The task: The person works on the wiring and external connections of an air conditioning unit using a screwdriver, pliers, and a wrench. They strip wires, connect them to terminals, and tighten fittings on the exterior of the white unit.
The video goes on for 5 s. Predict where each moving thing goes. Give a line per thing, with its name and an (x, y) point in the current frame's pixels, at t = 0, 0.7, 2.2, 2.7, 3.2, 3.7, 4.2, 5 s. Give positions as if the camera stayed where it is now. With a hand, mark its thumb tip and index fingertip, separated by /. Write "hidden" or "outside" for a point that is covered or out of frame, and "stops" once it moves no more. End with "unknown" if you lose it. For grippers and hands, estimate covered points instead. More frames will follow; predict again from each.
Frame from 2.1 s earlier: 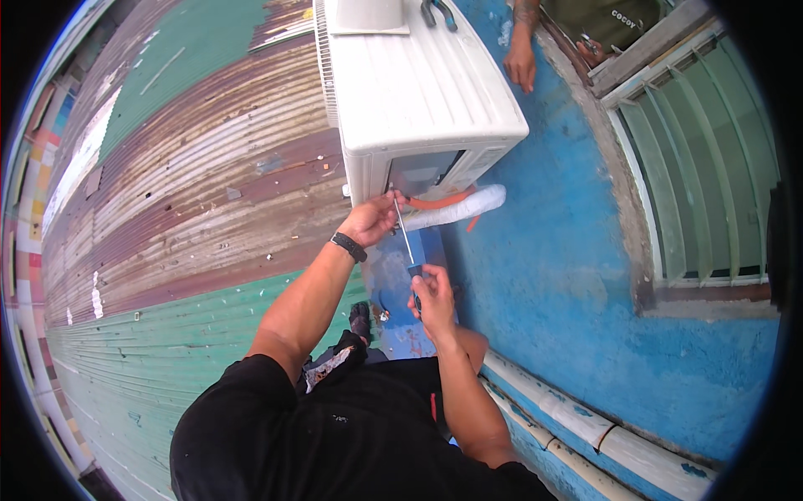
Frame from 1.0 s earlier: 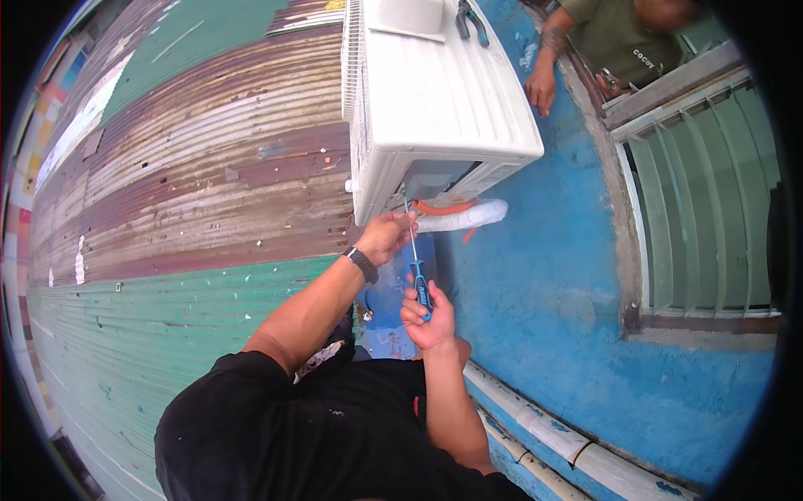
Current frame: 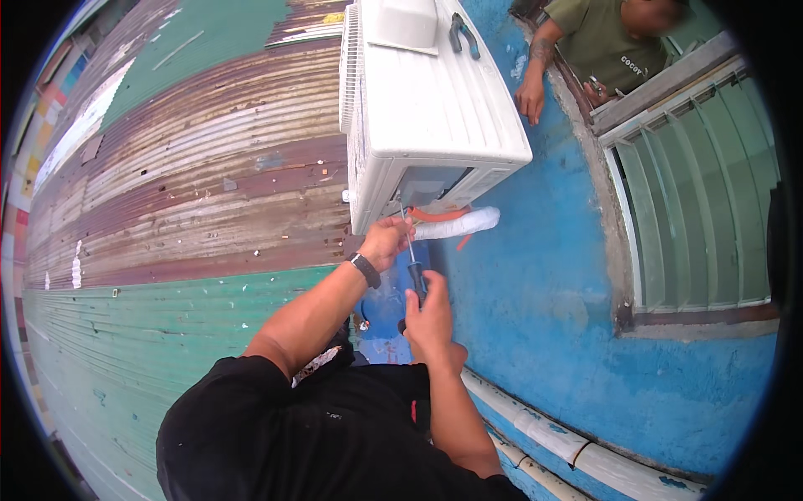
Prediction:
blue-handled screwdriver: (414, 263) (409, 263) (427, 225) (458, 81) stops
silver adjustable wrench: hidden (592, 108) (592, 108) (592, 108) (589, 106) (625, 120) (519, 290) (395, 259)
blue T-handle hex key: hidden (597, 106) (597, 106) (597, 106) (589, 101) (615, 111) (471, 281) (373, 237)
left hand: (409, 218)/(409, 222) (408, 222)/(408, 226) (415, 231)/(420, 232) (474, 95)/(486, 97) (468, 95)/(483, 86) (562, 137)/(543, 121) (463, 278)/(470, 281) (383, 241)/(386, 239)
right hand: (415, 285)/(426, 276) (424, 280)/(411, 282) (446, 274)/(446, 262) (537, 118)/(551, 92) (551, 113)/(553, 99) (594, 126)/(598, 116) (505, 293)/(513, 284) (394, 260)/(402, 259)

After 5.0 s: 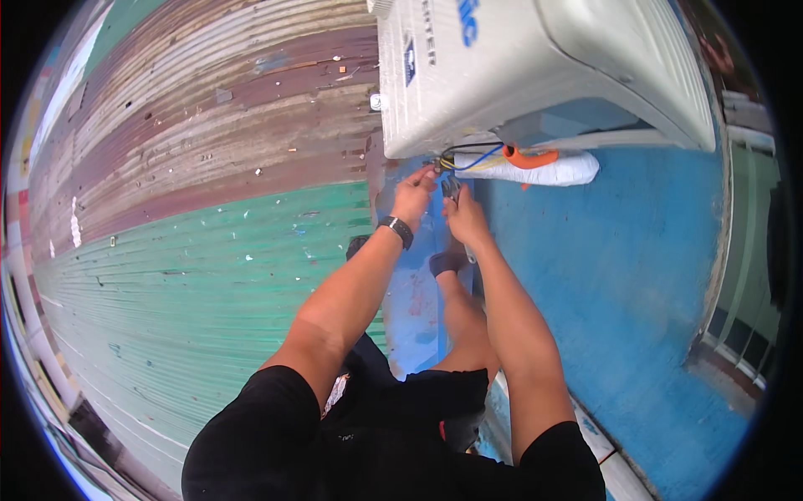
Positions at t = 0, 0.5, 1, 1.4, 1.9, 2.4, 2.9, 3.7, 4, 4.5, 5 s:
silver adjustable wrench: (457, 210) (472, 191) (461, 183) (458, 179) (465, 185) (476, 209) (459, 190) (450, 182) (454, 183) hidden hidden
left hand: (431, 172)/(433, 167) (437, 171)/(439, 167) (442, 173)/(442, 167) (440, 172)/(439, 166) (449, 170)/(443, 171) (446, 170)/(443, 171) (438, 172)/(436, 176) (443, 171)/(439, 175) (434, 165)/(438, 172) stops
right hand: (445, 199)/(454, 197) (453, 184)/(461, 179) (457, 182)/(464, 178) (454, 184)/(459, 176) (475, 193)/(482, 196) (490, 220)/(491, 213) (457, 194)/(461, 185) (454, 186)/(457, 181) (455, 189)/(458, 182) (454, 187)/(452, 185) (456, 187)/(457, 189)

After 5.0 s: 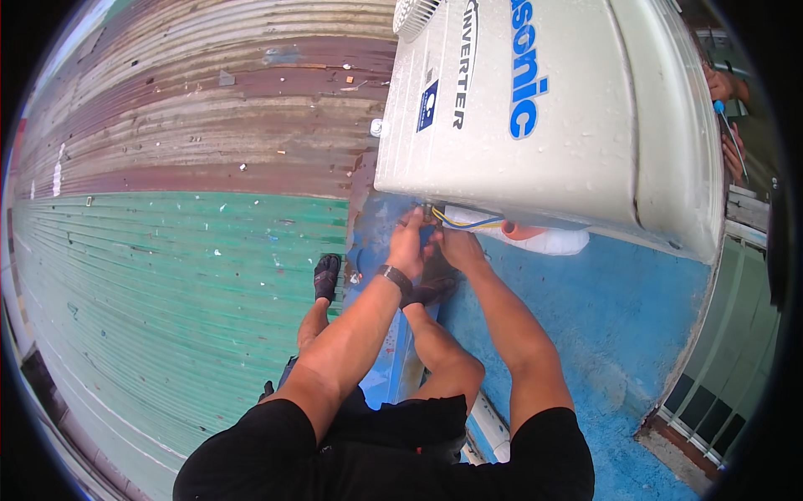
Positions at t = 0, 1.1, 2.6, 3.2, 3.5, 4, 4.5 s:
silver adjustable wrench: hidden hidden (450, 234) (442, 229) (439, 231) (433, 234) (448, 281)
right hand: (439, 232)/(439, 233) (441, 235)/(444, 232) (444, 235)/(448, 227) (440, 234)/(441, 220) (439, 231)/(451, 227) (441, 255)/(450, 245) (445, 294)/(452, 287)

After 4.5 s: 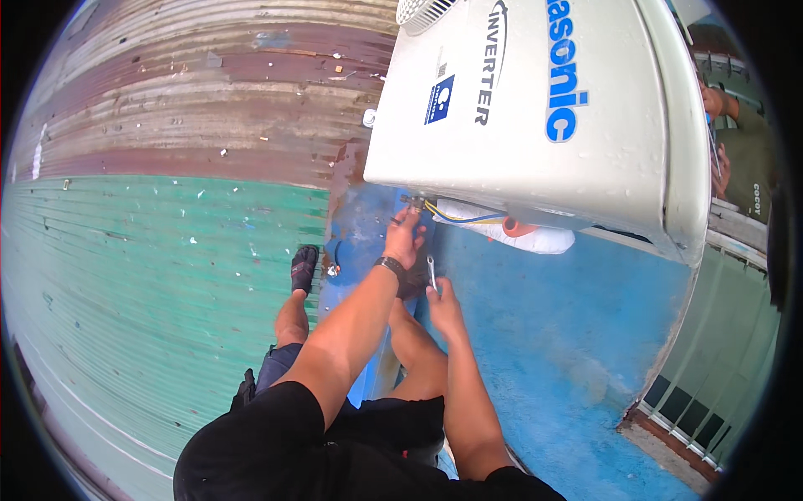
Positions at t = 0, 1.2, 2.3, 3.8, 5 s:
silver adjustable wrench: (433, 276) (431, 268) (434, 280) (376, 236) (381, 229)
blue T-handle hex key: (408, 228) (416, 232) (405, 227) (342, 246) (352, 249)
left hand: (403, 205)/(415, 211) (404, 208)/(415, 212) (404, 205)/(416, 213) (348, 236)/(352, 234) (358, 236)/(362, 235)
right hand: (430, 288)/(436, 282) (422, 276)/(422, 273) (432, 264)/(431, 262) (404, 205)/(391, 203) (402, 206)/(390, 211)

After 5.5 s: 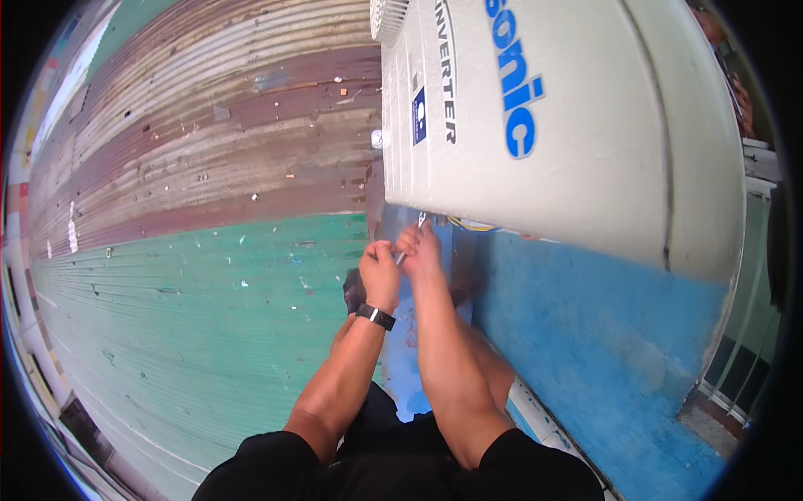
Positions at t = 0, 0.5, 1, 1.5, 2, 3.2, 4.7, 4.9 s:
silver adjustable wrench: (410, 242) (406, 277) (708, 311) (689, 84) (695, 91) (713, 77) (726, 314) (448, 268)
blue T-handle hex key: (382, 250) (375, 233) (422, 226) hidden hidden (427, 216) (406, 233) (415, 246)
left hand: (379, 239)/(388, 242) (373, 213)/(383, 219) (428, 206)/(430, 212) (423, 201)/(424, 205) (428, 200)/(431, 210) (430, 196)/(432, 202) (401, 217)/(407, 214) (413, 232)/(420, 226)
right hand: (429, 213)/(415, 217) (426, 241)/(420, 241) (712, 338)/(733, 286) unknown

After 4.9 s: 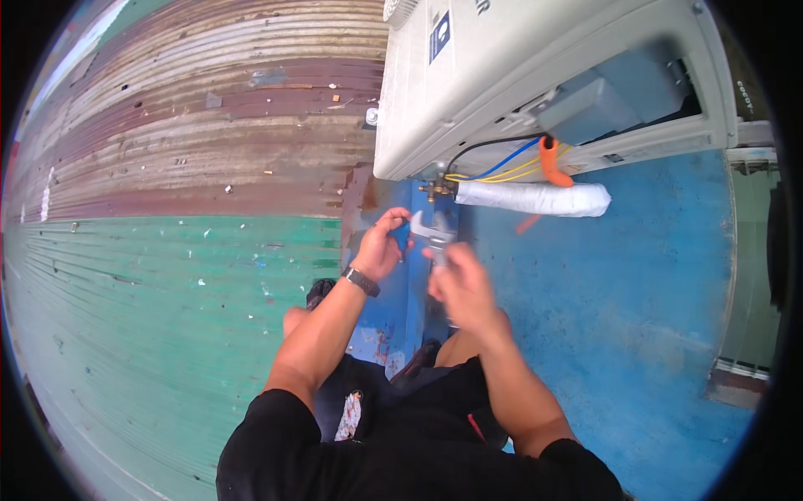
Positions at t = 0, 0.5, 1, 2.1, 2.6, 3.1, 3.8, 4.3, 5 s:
silver adjustable wrench: (438, 248) (379, 247) (392, 239) (392, 233) (406, 199) (409, 193) stops
blue T-handle hex key: (398, 234) (384, 239) (400, 231) (434, 253) (464, 235) (448, 216) (437, 232) (439, 230) (435, 211)
left hand: (397, 217)/(405, 212) (374, 218)/(382, 224) (383, 213)/(395, 219) (379, 200)/(397, 214) (408, 196)/(414, 200) (407, 187)/(412, 182) stops
right hand: (436, 269)/(431, 255) (396, 252)/(399, 234) (403, 242)/(412, 224) (437, 260)/(426, 252) (445, 238)/(451, 224) (440, 225)/(446, 203) (408, 252)/(430, 217) (415, 249)/(431, 223) (414, 232)/(424, 210)

